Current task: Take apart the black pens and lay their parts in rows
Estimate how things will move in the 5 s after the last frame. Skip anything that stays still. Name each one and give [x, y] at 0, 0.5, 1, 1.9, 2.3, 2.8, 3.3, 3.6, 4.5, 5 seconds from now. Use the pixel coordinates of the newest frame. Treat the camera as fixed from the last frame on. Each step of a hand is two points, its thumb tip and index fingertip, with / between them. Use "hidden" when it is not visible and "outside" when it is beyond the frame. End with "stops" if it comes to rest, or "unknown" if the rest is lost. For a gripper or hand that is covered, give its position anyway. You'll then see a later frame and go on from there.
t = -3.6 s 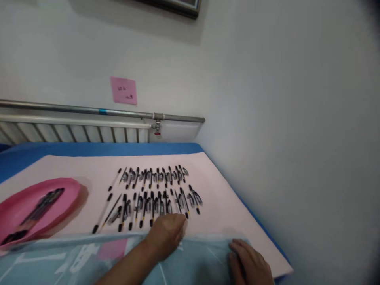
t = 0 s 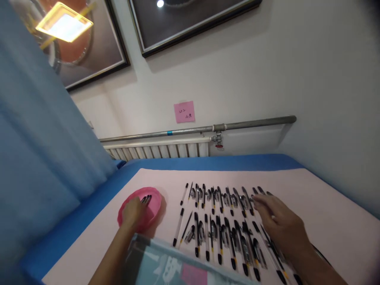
black pen with clear barrel: [143, 203] [182, 208] [250, 217] [238, 218] [239, 222] [241, 223] [240, 221] stops
clear and black pen cap: hidden hidden [254, 213] [242, 207] [243, 210] [247, 209] [252, 211] stops
right hand: [255, 201]/[250, 199] [267, 206]/[255, 202] [261, 201]/[252, 201] [240, 205]/[238, 214] [242, 208]/[239, 218] [248, 205]/[242, 212] [240, 208]/[245, 213] [240, 210]/[245, 217] [240, 208]/[244, 212] [240, 209]/[241, 212]

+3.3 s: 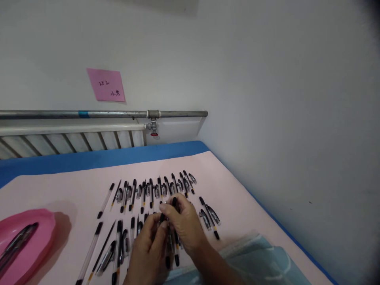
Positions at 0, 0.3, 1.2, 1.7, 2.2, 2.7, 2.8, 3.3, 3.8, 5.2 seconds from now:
clear and black pen cap: [175, 203] [174, 205] [178, 204] [176, 204] [177, 202] [179, 202] [177, 203] [176, 204] [176, 204] [211, 184]
left hand: [165, 219]/[167, 218] [165, 221]/[166, 219] [166, 222]/[164, 222] [163, 220]/[166, 225] [163, 219]/[164, 223] [162, 219]/[164, 225] [163, 219]/[164, 226] [162, 218]/[164, 223] [163, 219]/[165, 225] [163, 217]/[162, 229]
right hand: [164, 204]/[168, 206] [163, 207]/[167, 213] [163, 205]/[167, 207] [163, 205]/[165, 207] [164, 200]/[162, 203] [165, 200]/[162, 204] [163, 201]/[163, 206] [162, 205]/[161, 207] [161, 206]/[161, 207] [196, 179]/[199, 181]

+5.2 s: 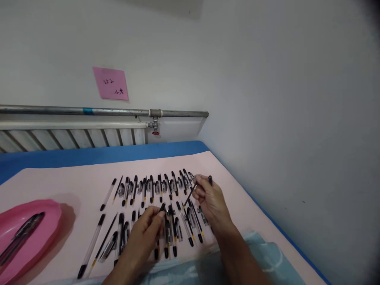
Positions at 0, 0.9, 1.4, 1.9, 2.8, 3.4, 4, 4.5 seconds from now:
black pen with clear barrel: [161, 210] [164, 210] [218, 207] [221, 214] [215, 213] stops
clear and black pen cap: [210, 180] [181, 197] [227, 181] [222, 189] [227, 185] [220, 187] [222, 196] [220, 197]
thin black ink refill: [189, 196] [174, 226] [230, 207] [227, 213] [228, 210] [219, 212] stops
left hand: [165, 210]/[163, 221] [165, 214]/[166, 212] [164, 213]/[164, 209] [165, 214]/[164, 210] [165, 214]/[164, 211] [166, 215]/[165, 211] stops
right hand: [197, 175]/[199, 178] [170, 198]/[173, 196] [218, 188]/[221, 188] [215, 195]/[219, 196] [219, 189]/[219, 191] [213, 191]/[213, 194] [220, 200]/[221, 205] [218, 202]/[218, 204]

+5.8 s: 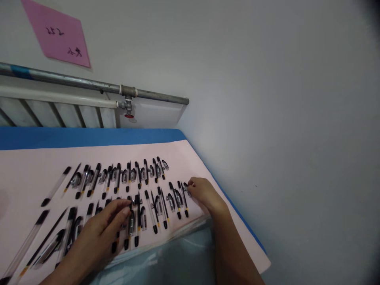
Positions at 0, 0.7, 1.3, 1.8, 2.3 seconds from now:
left hand: [129, 208]/[129, 204] [127, 207]/[129, 204] [103, 214]/[114, 208] outside unknown

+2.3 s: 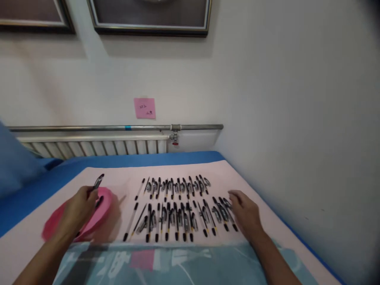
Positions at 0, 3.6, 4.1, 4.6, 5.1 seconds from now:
clear and black pen cap: hidden [203, 196] [202, 196] [202, 197] [217, 189]
right hand: [232, 194]/[227, 193] [192, 192]/[191, 196] [192, 192]/[189, 194] [192, 191]/[191, 195] [207, 182]/[206, 187]

